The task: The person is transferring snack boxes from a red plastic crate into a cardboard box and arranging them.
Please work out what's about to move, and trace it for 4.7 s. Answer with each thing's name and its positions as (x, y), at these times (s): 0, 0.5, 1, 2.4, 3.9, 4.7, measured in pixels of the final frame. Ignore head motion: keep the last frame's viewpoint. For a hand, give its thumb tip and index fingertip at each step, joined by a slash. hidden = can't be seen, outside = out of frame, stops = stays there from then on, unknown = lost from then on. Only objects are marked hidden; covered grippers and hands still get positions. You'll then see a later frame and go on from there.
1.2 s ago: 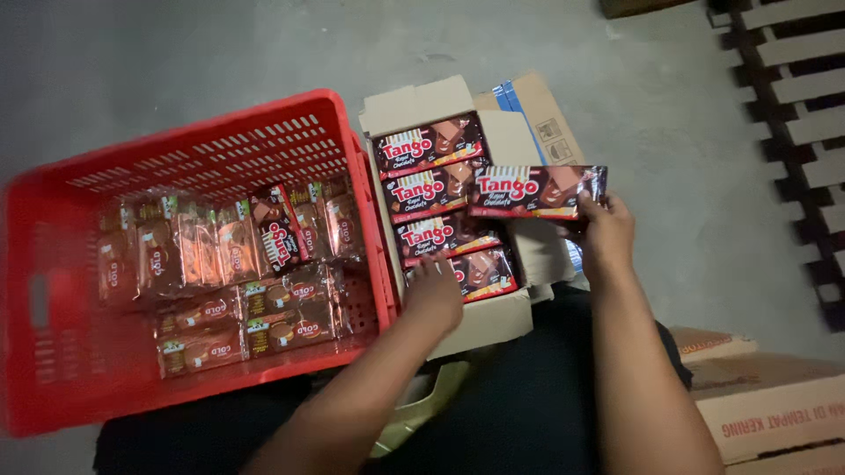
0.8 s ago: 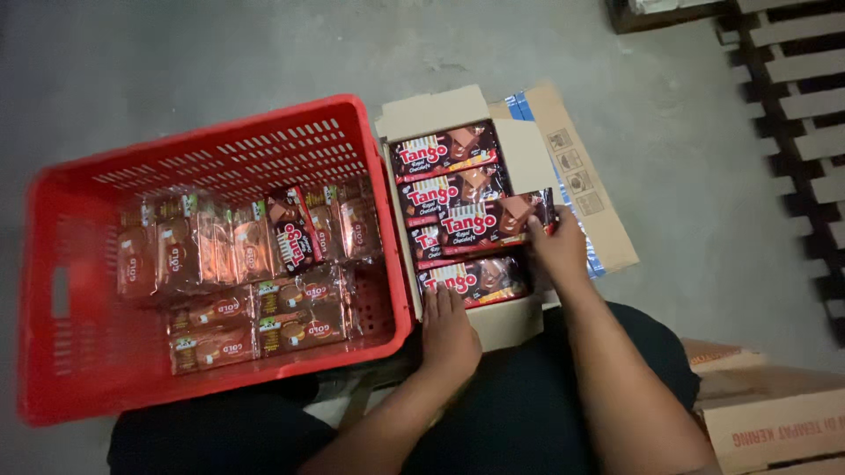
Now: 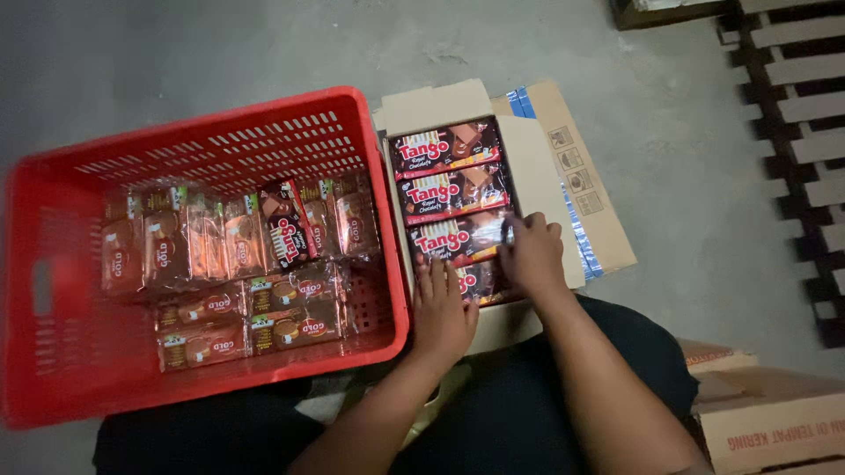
Tango chocolate wafer pack: (287, 223) (287, 223) (287, 223) (275, 216) (421, 364) (464, 287)
left hand: (477, 303)/(448, 267) (468, 293)/(440, 258) (473, 309)/(454, 265) (309, 231)/(259, 235) (353, 414)/(386, 350) (466, 362)/(450, 309)
right hand: (502, 248)/(510, 224) (498, 257)/(491, 217) (495, 244)/(493, 221) (444, 213)/(448, 209) (469, 410)/(447, 343) (495, 328)/(488, 288)

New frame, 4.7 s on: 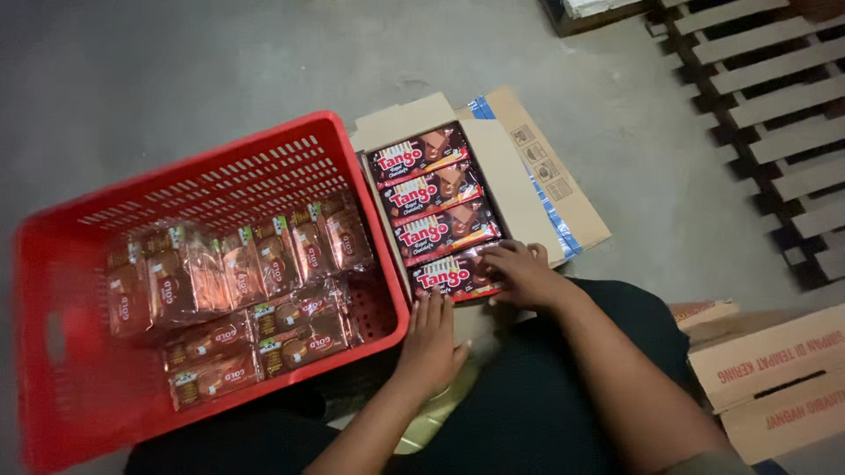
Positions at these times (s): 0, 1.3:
left hand: (470, 343)/(448, 296) (461, 288)/(431, 256)
right hand: (492, 308)/(480, 272) (469, 272)/(471, 235)

